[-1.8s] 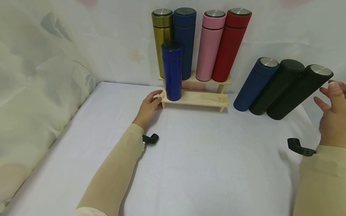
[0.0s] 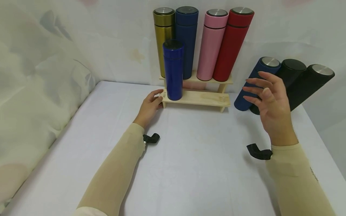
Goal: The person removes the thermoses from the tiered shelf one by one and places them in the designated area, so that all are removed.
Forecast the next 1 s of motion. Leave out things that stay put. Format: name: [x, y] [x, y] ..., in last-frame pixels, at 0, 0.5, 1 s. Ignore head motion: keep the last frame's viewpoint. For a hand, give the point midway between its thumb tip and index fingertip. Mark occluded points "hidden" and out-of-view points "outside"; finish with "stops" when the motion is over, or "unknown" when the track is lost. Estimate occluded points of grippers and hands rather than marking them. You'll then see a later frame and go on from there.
right hand: [257, 80] [217, 87] [193, 83]

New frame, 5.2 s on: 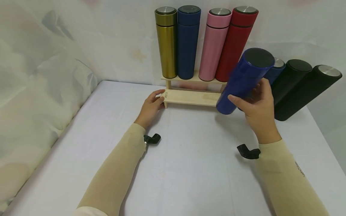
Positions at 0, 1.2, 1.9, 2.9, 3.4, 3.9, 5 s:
glossy royal blue thermos: [243, 81] [316, 75] [327, 90] hidden hidden [322, 103] [320, 107]
right hand: [237, 84] [310, 76] [344, 79] unknown

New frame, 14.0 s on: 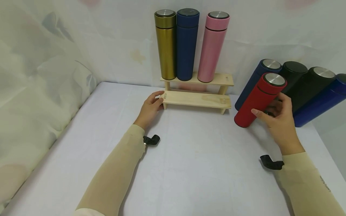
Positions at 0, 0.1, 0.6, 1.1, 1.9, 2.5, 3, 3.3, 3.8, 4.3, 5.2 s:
right hand: [261, 100] [265, 99] [279, 95] [294, 90] [258, 95] [221, 80] [213, 67] [212, 62] [210, 54] [207, 52] [209, 58]

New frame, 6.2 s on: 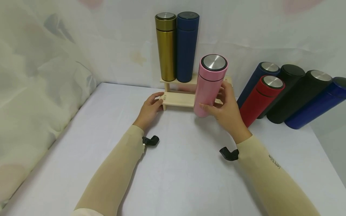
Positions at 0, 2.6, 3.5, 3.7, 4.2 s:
pink thermos: [209, 86] [297, 96] [289, 105] [285, 106] [281, 108]
right hand: [204, 91] [287, 103] [280, 110] [277, 111] [274, 111]

